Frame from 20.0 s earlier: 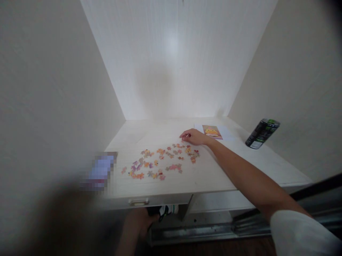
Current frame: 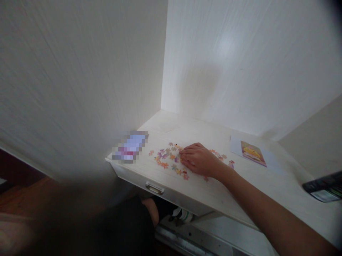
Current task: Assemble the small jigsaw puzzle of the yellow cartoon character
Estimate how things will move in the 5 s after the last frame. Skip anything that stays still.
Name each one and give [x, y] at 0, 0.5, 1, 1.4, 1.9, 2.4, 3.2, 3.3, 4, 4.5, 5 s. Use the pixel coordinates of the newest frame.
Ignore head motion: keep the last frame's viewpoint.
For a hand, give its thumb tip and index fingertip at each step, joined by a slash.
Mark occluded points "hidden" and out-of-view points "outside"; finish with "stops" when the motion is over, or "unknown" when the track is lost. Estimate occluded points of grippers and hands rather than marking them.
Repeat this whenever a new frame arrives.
right hand: [183, 162]/[179, 161] [189, 154]/[185, 155] [201, 141]/[200, 143] [204, 138]/[203, 140] [202, 140]/[200, 141] [202, 141]/[200, 142] [203, 142]/[200, 143] [202, 142]/[200, 143] stops

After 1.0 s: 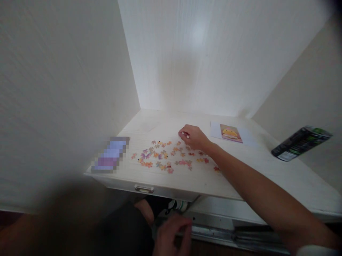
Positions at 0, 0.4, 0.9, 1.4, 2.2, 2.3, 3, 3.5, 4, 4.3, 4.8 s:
left hand: [185, 220]/[190, 220] [145, 156]/[146, 154] [132, 156]/[134, 152] [133, 158]/[134, 155] [133, 162]/[134, 154] [133, 162]/[135, 155] [145, 169]/[145, 166] [151, 171]/[148, 166] [152, 169]/[147, 166] [151, 169]/[147, 165] [152, 166]/[148, 165]

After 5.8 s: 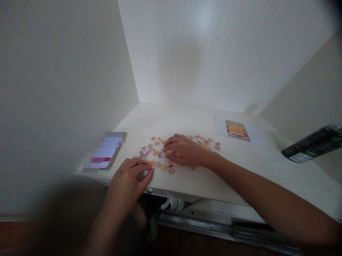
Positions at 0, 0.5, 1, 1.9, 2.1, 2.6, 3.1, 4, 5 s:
left hand: [153, 171]/[153, 170] [151, 170]/[152, 169] [151, 171]/[152, 169] [147, 172]/[148, 163] [147, 173]/[149, 163] [151, 173]/[153, 163] [152, 170]/[151, 161] [155, 169]/[148, 156] [199, 246]/[203, 248]
right hand: [169, 155]/[165, 153] [162, 171]/[153, 169] [161, 172]/[154, 169] [162, 175]/[161, 169] [162, 176]/[161, 169] [162, 173]/[162, 171] [163, 166]/[162, 166] [172, 142]/[175, 142] [172, 144]/[180, 146]

